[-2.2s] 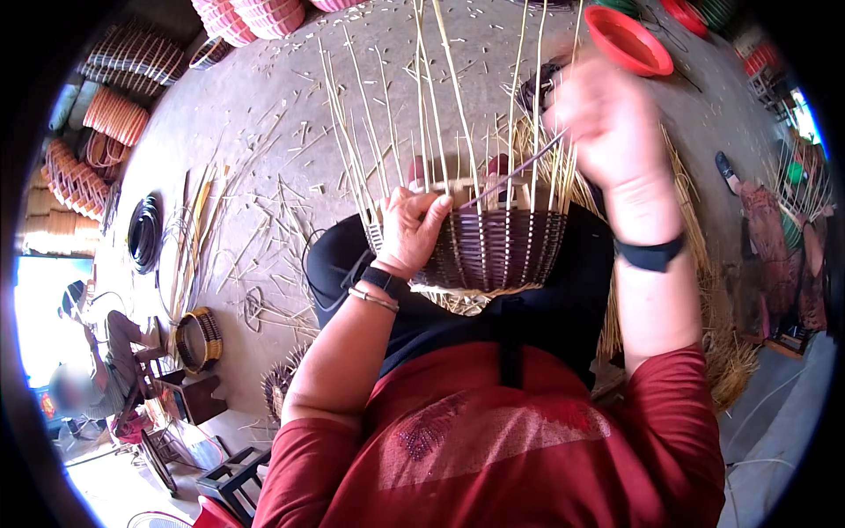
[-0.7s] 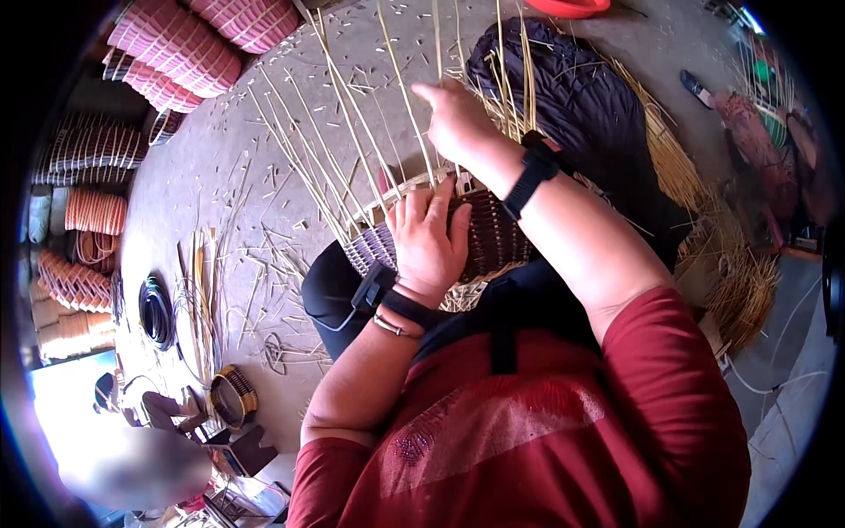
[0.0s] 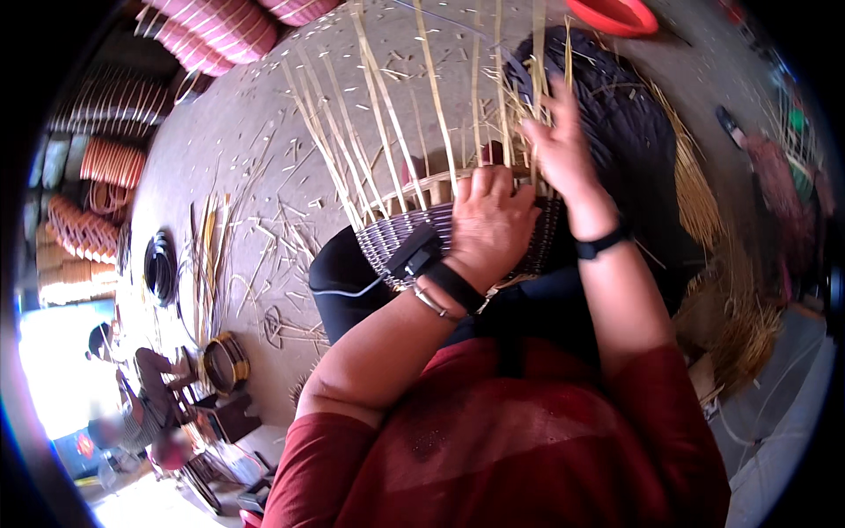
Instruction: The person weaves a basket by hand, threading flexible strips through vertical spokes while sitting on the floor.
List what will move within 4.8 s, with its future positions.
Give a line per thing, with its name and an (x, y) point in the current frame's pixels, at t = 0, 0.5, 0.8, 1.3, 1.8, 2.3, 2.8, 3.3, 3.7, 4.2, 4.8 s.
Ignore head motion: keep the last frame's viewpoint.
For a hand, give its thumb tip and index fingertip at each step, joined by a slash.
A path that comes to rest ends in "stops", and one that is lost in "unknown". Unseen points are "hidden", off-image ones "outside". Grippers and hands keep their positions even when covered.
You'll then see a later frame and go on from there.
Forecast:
partly woven brown basket with pale spokes: (442, 227) (451, 261) (460, 253) (477, 238) (446, 234) (441, 255) (470, 241) (444, 228) (431, 228) (455, 242) (445, 241)
dark purple weaving strip: (495, 46) (498, 110) (549, 76) (515, 75) (469, 77) (407, 85) (498, 56) (571, 118) (529, 107) (454, 95) hidden
left hand: (543, 218)/(535, 197) (462, 228)/(454, 223) (436, 223)/(419, 197) (495, 241)/(484, 214) (542, 232)/(541, 212) (418, 212)/(413, 215) (471, 227)/(470, 196) (490, 222)/(504, 189) (514, 218)/(505, 207) (416, 218)/(410, 225) (485, 235)/(459, 203)
right hand: (543, 133)/(564, 94) (527, 175)/(448, 188) (574, 187)/(541, 194) (577, 153)/(593, 106) (559, 129)/(583, 99) (484, 175)/(451, 191) (491, 127)/(482, 124) (565, 164)/(555, 147) (536, 136)/(545, 114) (485, 169)/(460, 173) (456, 138)/(454, 89)

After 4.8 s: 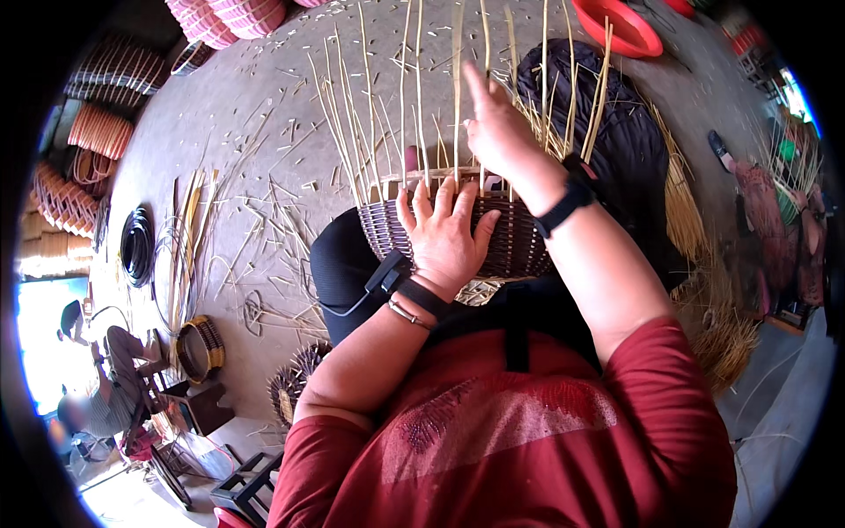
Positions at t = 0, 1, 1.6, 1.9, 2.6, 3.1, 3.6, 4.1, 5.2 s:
partly woven brown basket with pale spokes: (462, 227) (470, 215) (491, 237) (482, 247) (492, 230) (463, 219) (463, 223) (464, 236) (469, 221)
dark purple weaving strip: hidden hidden (592, 103) (542, 103) (533, 67) (528, 54) (617, 113) (517, 87) (517, 66)
left hand: (503, 224)/(479, 191) (560, 224)/(567, 190) (494, 167)/(489, 183) (459, 189)/(445, 200) (517, 241)/(497, 186) (554, 238)/(559, 196) (567, 210)/(548, 207) (427, 184)/(414, 180) (513, 226)/(510, 196)
right hand: (483, 128)/(487, 82) (577, 156)/(573, 137) (606, 155)/(553, 143) (577, 172)/(544, 184) (565, 148)/(593, 103) (557, 160)/(561, 120) (629, 177)/(606, 175) (540, 167)/(520, 169) (519, 153)/(542, 105)

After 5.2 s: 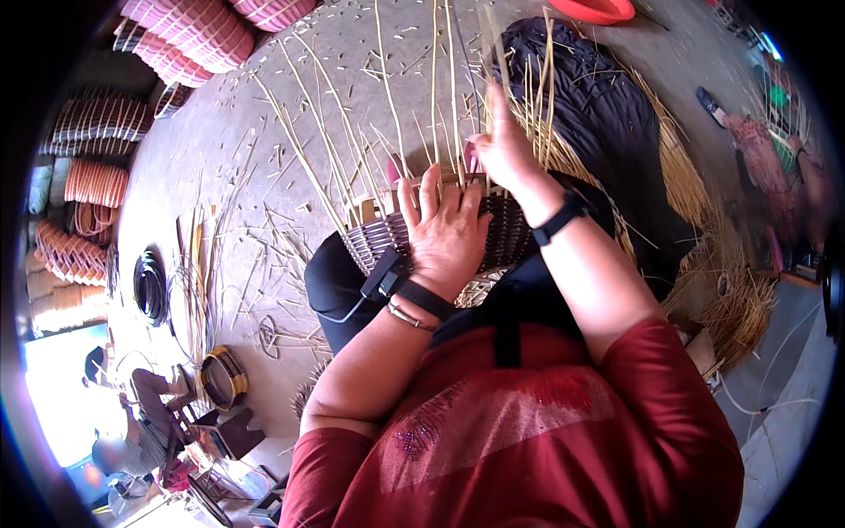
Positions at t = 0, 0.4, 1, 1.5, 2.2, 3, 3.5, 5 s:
partly woven brown basket with pale spokes: (442, 228) (437, 231) (454, 243) (453, 240) (453, 233) (437, 233) (464, 233) (449, 247)
dark purple weaving strip: (465, 59) (463, 84) (506, 90) (487, 86) (452, 81) hidden hidden (464, 68)
left hand: (489, 226)/(480, 196) (497, 228)/(493, 197) (458, 198)/(440, 207) (420, 207)/(395, 196) (485, 241)/(458, 208) (517, 217)/(502, 203) (406, 213)/(415, 230) (527, 235)/(495, 177)
right hand: (485, 149)/(498, 94) (489, 139)/(502, 109) (532, 143)/(497, 165) (521, 144)/(504, 160) (468, 129)/(466, 82) (573, 143)/(567, 130) (391, 301)/(368, 291) (496, 117)/(490, 88)

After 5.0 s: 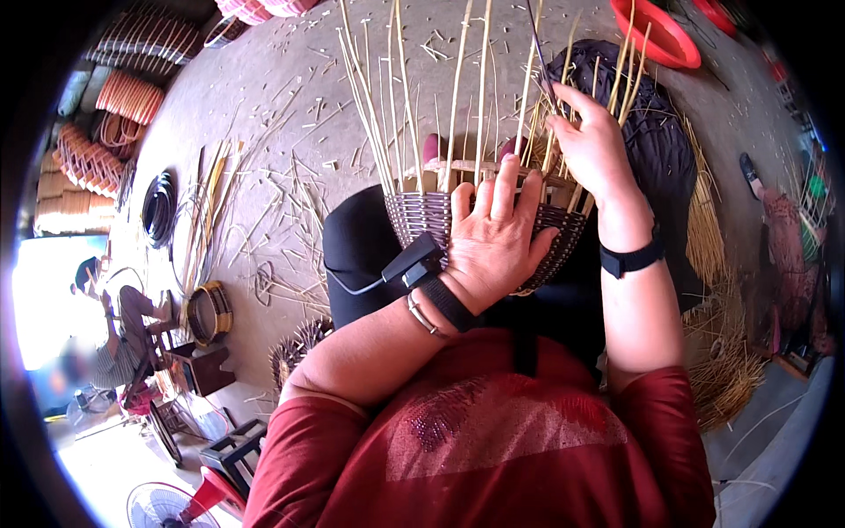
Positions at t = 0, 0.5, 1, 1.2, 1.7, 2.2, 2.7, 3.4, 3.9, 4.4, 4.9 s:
partly woven brown basket with pale spokes: (482, 231) (502, 228) (478, 220) (479, 224) (476, 225) (466, 225) (504, 230) (480, 224) (471, 214) (473, 209) (473, 222)
dark purple weaving strip: (543, 66) (567, 76) (587, 85) (574, 81) (537, 71) (486, 63) (460, 61) (593, 86) (566, 90) (546, 94) (524, 79)
left hand: (559, 242)/(545, 178) (549, 242)/(540, 192) (578, 225)/(578, 203) (594, 234)/(586, 224) (421, 187)/(413, 210) (434, 188)/(414, 168) (489, 227)/(469, 190) (477, 154)/(450, 107) (525, 221)/(510, 180) (536, 216)/(545, 186) (535, 213)/(528, 211)
right hand: (560, 121)/(562, 92) (606, 148)/(623, 114) (594, 142)/(612, 111) (639, 168)/(641, 157) (368, 274)/(363, 273) (519, 137)/(490, 150) (476, 103)/(499, 66) (571, 156)/(546, 159) (523, 113)/(538, 74) (562, 142)/(560, 118) (659, 182)/(634, 170)

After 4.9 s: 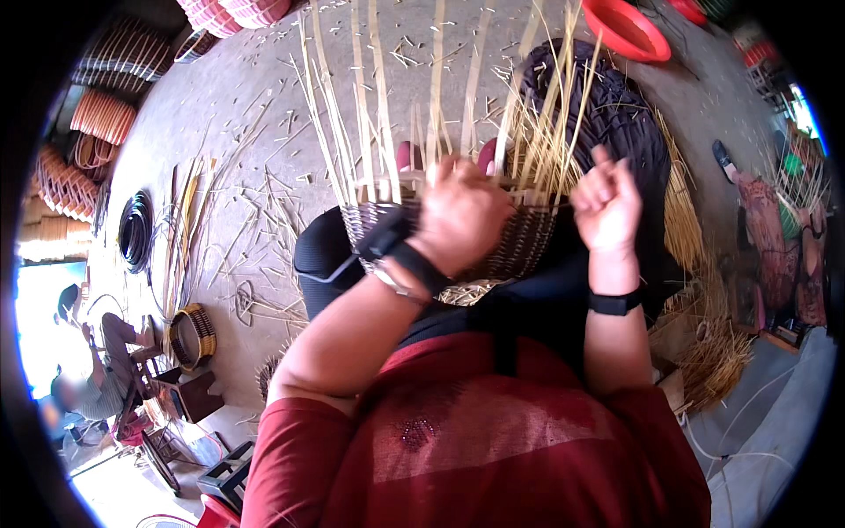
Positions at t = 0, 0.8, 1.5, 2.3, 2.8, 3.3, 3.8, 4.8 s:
partly woven brown basket with pale spokes: (449, 231) (456, 229) (448, 222) (448, 256) (489, 247) (472, 249) stops
dark purple weaving strip: (493, 84) (455, 63) (529, 68) (462, 78) (359, 250) (460, 119) (519, 136) (657, 239)
left hand: (510, 218)/(503, 216) (498, 231)/(478, 189) (531, 230)/(533, 195) (420, 214)/(417, 217) (442, 187)/(440, 154) (496, 255)/(464, 200) (490, 250)/(490, 203) (482, 251)/(482, 225)
right hand: (632, 177)/(607, 168) (475, 122)/(474, 99) (542, 136)/(537, 120) (512, 156)/(459, 159) (415, 324)/(394, 314) (488, 113)/(481, 85) (584, 225)/(543, 230) (781, 144)/(756, 107)

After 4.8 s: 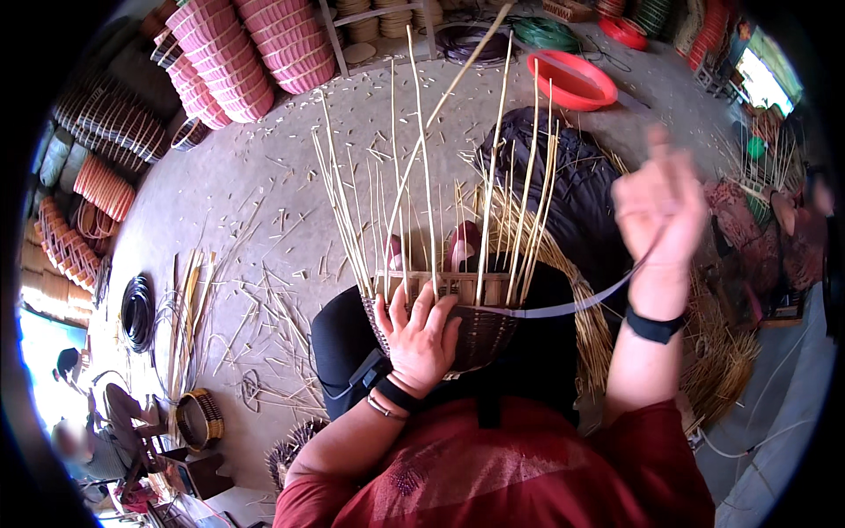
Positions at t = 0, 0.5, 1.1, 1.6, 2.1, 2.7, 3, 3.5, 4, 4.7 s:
partly woven brown basket with pale spokes: (456, 327) (461, 321) (447, 319) (445, 321) (439, 323) (420, 326) (426, 328) (434, 331) (425, 320) (451, 317)
dark purple weaving strip: (601, 296) (600, 266) (524, 272) (543, 248) (604, 242) (570, 276) (525, 304) (456, 207) (523, 182) hidden
left hand: (463, 333)/(460, 310) (465, 330)/(460, 311) (485, 329)/(503, 297) (503, 331)/(500, 312) (511, 320)/(512, 304) (513, 315)/(507, 300) (508, 311)/(493, 302) (417, 316)/(407, 312) (478, 320)/(481, 301) (479, 306)/(466, 307)
right hand: (706, 163)/(673, 143) (785, 167)/(772, 148) (564, 262)/(548, 256) (551, 273)/(587, 227) (681, 179)/(675, 179) (698, 184)/(675, 168) (577, 255)/(553, 234) (485, 248)/(464, 253) (522, 233)/(522, 224) (534, 246)/(508, 246)

